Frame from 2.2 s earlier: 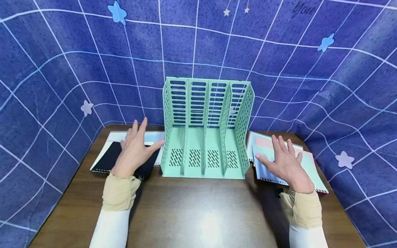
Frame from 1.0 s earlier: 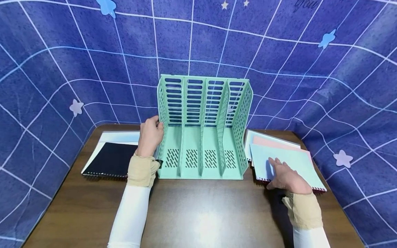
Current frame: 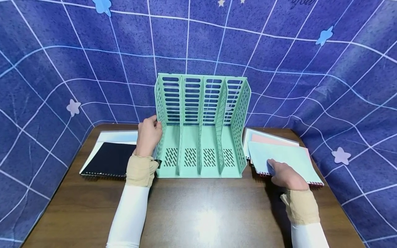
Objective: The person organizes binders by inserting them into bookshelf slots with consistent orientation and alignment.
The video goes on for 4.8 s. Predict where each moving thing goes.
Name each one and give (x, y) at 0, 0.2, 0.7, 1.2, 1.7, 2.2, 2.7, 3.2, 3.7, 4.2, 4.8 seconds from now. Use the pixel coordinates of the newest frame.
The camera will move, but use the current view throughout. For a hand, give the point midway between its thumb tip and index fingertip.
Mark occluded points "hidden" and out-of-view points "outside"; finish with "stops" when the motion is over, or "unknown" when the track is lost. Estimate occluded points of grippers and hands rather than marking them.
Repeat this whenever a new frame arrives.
light blue binder with red rings: (285, 161) (285, 159) (282, 147) (287, 134) (294, 125) (299, 118) (296, 116) (279, 117) (250, 122) (238, 126) (234, 128)
right hand: (267, 173) (268, 171) (280, 159) (298, 147) (305, 144) (310, 145) (306, 146) (284, 143) (257, 144) (242, 144) (236, 145)

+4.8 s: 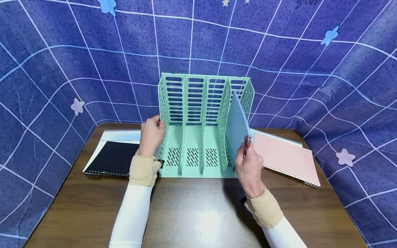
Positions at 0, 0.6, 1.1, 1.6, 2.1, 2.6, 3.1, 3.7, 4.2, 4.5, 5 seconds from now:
right hand: (239, 145) (235, 145) (232, 147) (230, 144) (228, 142) (231, 137) (254, 141) (255, 155) (256, 167) (259, 166) (262, 163)

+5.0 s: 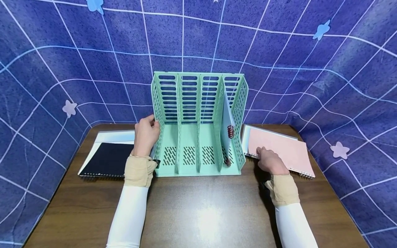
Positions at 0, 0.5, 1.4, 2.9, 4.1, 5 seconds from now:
pink binder with clear rings: (280, 149) (280, 146) (278, 125) (281, 128) (288, 121) (268, 118)
right hand: (258, 159) (262, 150) (283, 133) (296, 132) (305, 137) (278, 134)

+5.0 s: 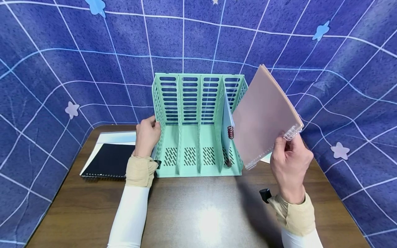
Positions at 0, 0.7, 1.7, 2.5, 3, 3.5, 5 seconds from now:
pink binder with clear rings: (264, 117) (248, 121) (239, 124) (236, 126) (236, 128) (233, 129) (233, 134)
right hand: (277, 134) (255, 135) (243, 134) (237, 135) (231, 135) (228, 136) (257, 134)

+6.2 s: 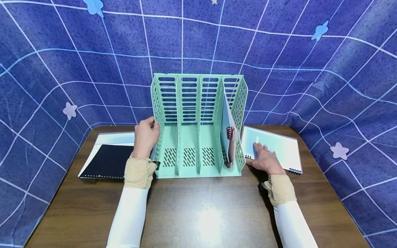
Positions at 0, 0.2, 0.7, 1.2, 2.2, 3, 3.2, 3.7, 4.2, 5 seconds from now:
translucent blue-white binder with dark rings: (272, 146) (272, 146) (272, 149) (272, 148) (276, 145) (270, 124) (272, 126) (278, 137) (280, 127) (295, 113)
right hand: (246, 151) (246, 152) (245, 152) (249, 157) (261, 148) (273, 137) (276, 137) (284, 137) (290, 134) (307, 139)

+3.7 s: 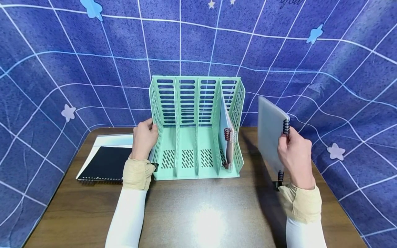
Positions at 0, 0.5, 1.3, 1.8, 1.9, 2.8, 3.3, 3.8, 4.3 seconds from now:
translucent blue-white binder with dark rings: (272, 136) (275, 127) (289, 113) (280, 113) (272, 116) (252, 119) (245, 123) (240, 124) (236, 126)
right hand: (281, 138) (287, 134) (302, 139) (292, 140) (284, 139) (259, 138) (248, 139) (241, 140) (236, 139)

